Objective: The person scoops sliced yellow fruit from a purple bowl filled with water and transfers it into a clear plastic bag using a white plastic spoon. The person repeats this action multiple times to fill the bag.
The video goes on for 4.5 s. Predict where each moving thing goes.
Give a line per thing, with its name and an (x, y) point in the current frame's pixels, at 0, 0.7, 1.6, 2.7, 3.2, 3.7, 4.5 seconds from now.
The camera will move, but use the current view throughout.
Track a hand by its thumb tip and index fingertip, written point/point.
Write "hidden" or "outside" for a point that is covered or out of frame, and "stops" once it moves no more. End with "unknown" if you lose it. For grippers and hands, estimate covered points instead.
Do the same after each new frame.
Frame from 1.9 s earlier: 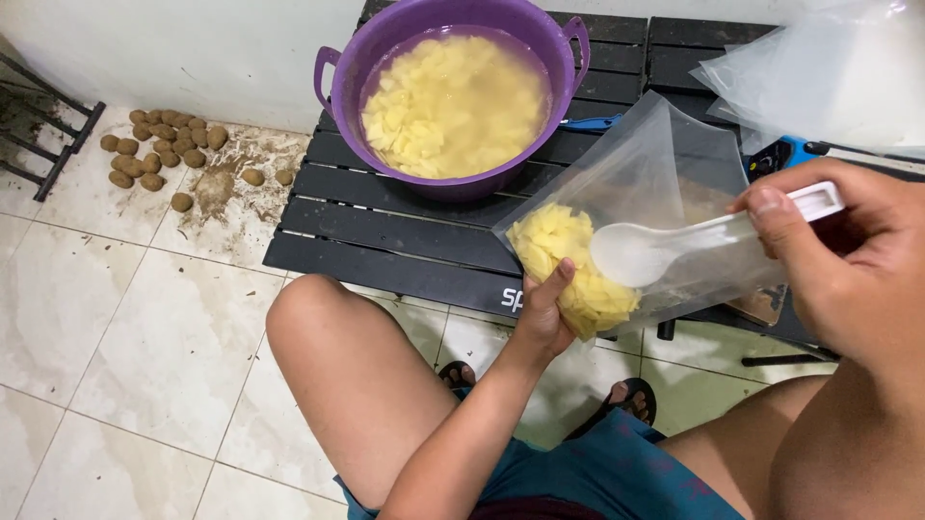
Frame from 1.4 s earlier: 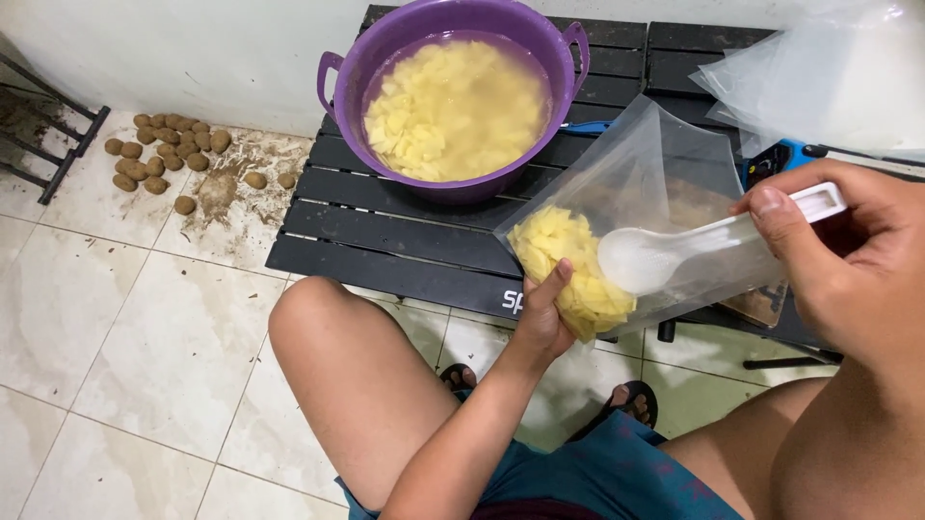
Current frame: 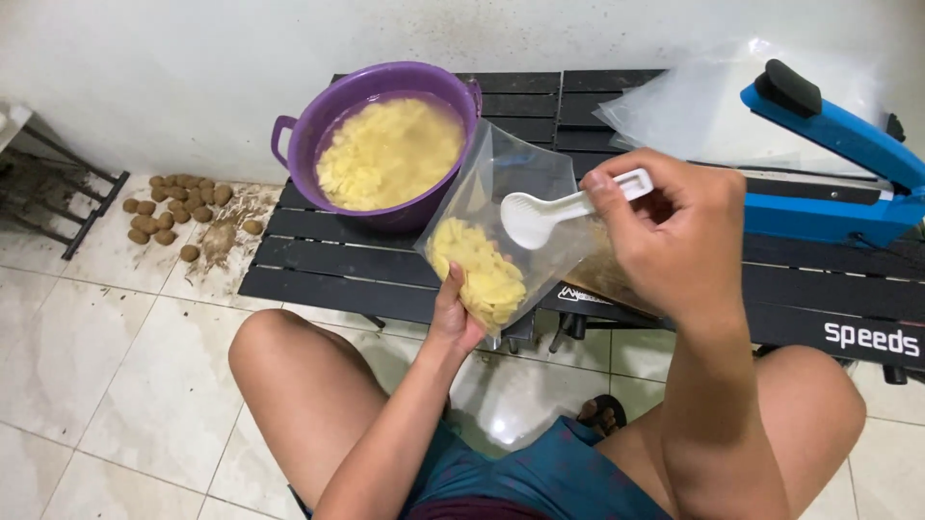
clear plastic bag of yellow slices: (499, 238) (432, 222) (249, 166) (263, 163) (261, 162) (253, 164) (253, 164)
white plastic spoon: (564, 208) (601, 172) (436, 112) (409, 119) (411, 164) (415, 151) (433, 155)
left hand: (452, 264)/(488, 242) (370, 256)/(416, 208) (209, 222)/(247, 190) (220, 218)/(260, 182) (217, 214)/(262, 180) (213, 212)/(253, 181) (215, 213)/(252, 180)
right hand: (590, 175)/(590, 191) (754, 161)/(729, 160) (452, 117)/(471, 106) (422, 86)/(433, 95) (417, 148)/(430, 156) (427, 132)/(436, 127) (446, 133)/(451, 136)

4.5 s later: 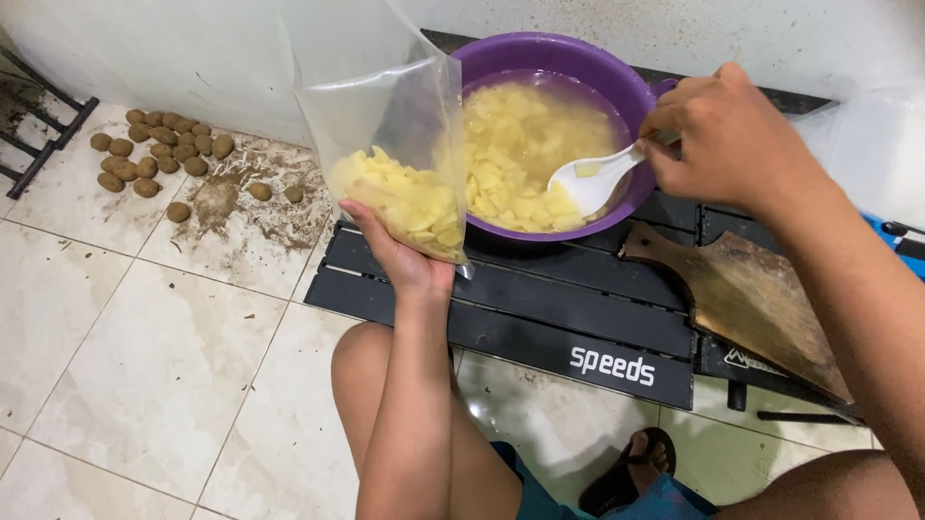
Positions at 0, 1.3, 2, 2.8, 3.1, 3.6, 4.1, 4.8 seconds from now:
white plastic spoon: (614, 168) (569, 191) (565, 177) (570, 183) (581, 175) (575, 191) (586, 175) (637, 158)
left hand: (343, 210)/(365, 160) (342, 203)/(369, 154) (329, 191)/(365, 155) (327, 190)/(362, 153) (327, 189)/(362, 153) (329, 189)/(364, 153) (342, 199)/(364, 152) (343, 215)/(369, 155)
right hand: (649, 146)/(645, 148) (602, 173)/(604, 180) (605, 164)/(604, 179) (611, 171)/(611, 185) (625, 162)/(622, 171) (612, 174)/(614, 173) (624, 160)/(629, 165) (681, 148)/(683, 157)

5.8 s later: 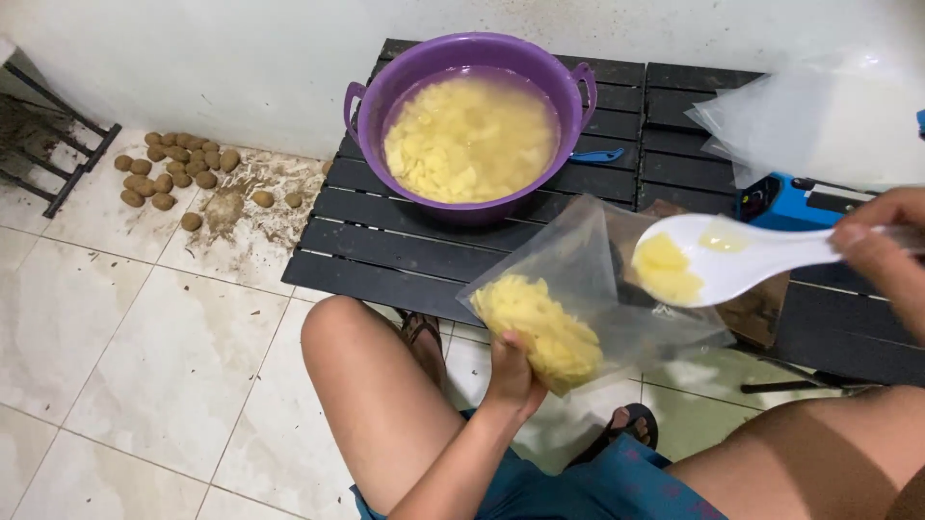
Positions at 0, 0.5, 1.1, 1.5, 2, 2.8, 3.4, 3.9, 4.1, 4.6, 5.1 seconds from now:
clear plastic bag of yellow slices: (578, 300) (643, 265) (639, 258) stops
white plastic spoon: (766, 253) (705, 269) (681, 234) (675, 234) (687, 229) (694, 237) (703, 237) (716, 234) (713, 238) (695, 252) (697, 245)
left hand: (508, 339)/(542, 290) (541, 255)/(604, 237) (556, 250)/(591, 234) (555, 248)/(593, 232) (557, 247)/(592, 231) (558, 246)/(597, 232) (554, 248)/(594, 233) stops
right hand: (828, 231)/(830, 243) (747, 253)/(740, 258) (733, 239)/(719, 219) (730, 231)/(708, 215) (744, 222)/(723, 209) (749, 230)/(731, 216) (758, 234)/(741, 216) (778, 237)/(760, 212) (776, 239)/(758, 214) (760, 241)/(741, 234) (764, 228)/(743, 223)

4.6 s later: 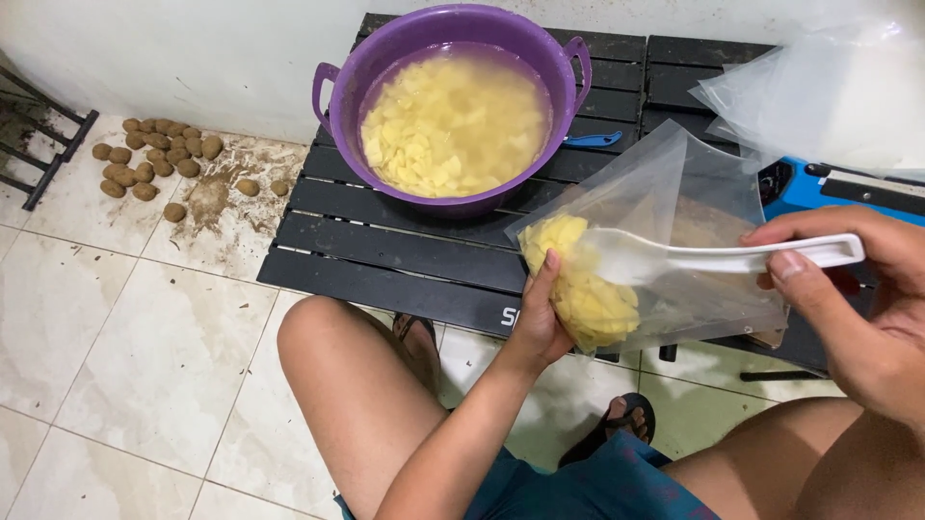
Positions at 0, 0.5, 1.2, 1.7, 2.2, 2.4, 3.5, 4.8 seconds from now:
clear plastic bag of yellow slices: (636, 251) (636, 251) (634, 250) (628, 250) (427, 162) (296, 124) (277, 126) (262, 129)
white plastic spoon: (701, 259) (703, 251) (712, 243) (704, 252) (652, 71) (638, 19) (497, 100) (538, 124)
left hand: (551, 251)/(586, 231) (552, 252)/(583, 231) (550, 249)/(585, 235) (542, 267)/(569, 232) (351, 235)/(366, 185) (239, 193)/(287, 154) (236, 189)/(266, 156) (222, 198)/(262, 143)
right hand: (776, 248)/(754, 239) (781, 234)/(756, 226) (790, 233)/(770, 224) (784, 237)/(762, 231) unknown

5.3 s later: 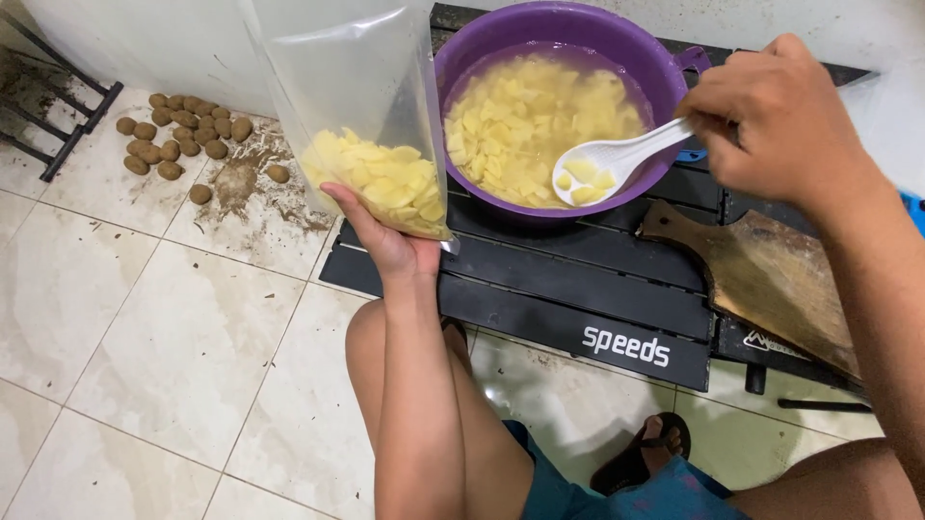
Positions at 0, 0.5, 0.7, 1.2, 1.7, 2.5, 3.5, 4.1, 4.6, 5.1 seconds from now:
clear plastic bag of yellow slices: (361, 123) (372, 123) (374, 124) (371, 124) (376, 126) (378, 126) (397, 129) (397, 130) (391, 129) (382, 130)
white plastic spoon: (627, 155) (617, 159) (629, 147) (613, 166) (590, 154) (583, 151) (569, 165) (541, 150) (567, 130) (597, 124)
left hand: (324, 192)/(352, 136) (331, 191)/(357, 138) (333, 191)/(359, 137) (333, 192)/(356, 138) (334, 189)/(362, 137) (335, 191)/(366, 138) (343, 178)/(381, 141) (339, 182)/(376, 146) (347, 193)/(379, 144) (341, 193)/(372, 145)
right hand: (709, 116)/(692, 129) (691, 132)/(680, 145) (707, 127)/(699, 149) (686, 148)/(664, 150) (658, 138)/(642, 142) (649, 136)/(639, 142) (629, 148)/(619, 157) (602, 135)/(593, 149) (631, 113)/(622, 133) (663, 112)/(652, 116)

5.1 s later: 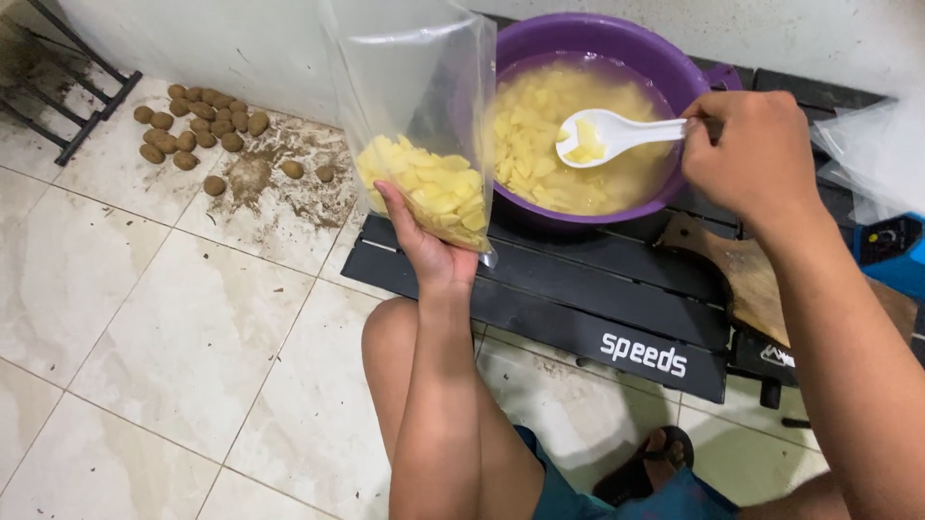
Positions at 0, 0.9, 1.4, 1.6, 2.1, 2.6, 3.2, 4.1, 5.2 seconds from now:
clear plastic bag of yellow slices: (419, 130) (418, 133) (418, 131) (419, 131) (421, 138) (380, 140) (368, 143) (483, 159) (709, 290)
white plastic spoon: (627, 134) (590, 159) (592, 176) (582, 175) (562, 156) (561, 152) (572, 150) (741, 56) (883, 358)
left hand: (378, 189)/(406, 144) (378, 188)/(405, 144) (379, 186)/(406, 142) (381, 184)/(406, 139) (364, 172)/(410, 136) (340, 179)/(375, 138) (348, 181)/(373, 130) (417, 200)/(445, 168) (639, 316)/(649, 269)
right hand: (695, 126)/(682, 129) (655, 143)/(643, 149) (656, 165)/(647, 167) (644, 163)/(634, 171) (622, 148)/(613, 154) (622, 137)/(613, 148) (635, 135)/(623, 149) (846, 39)/(829, 57) outside

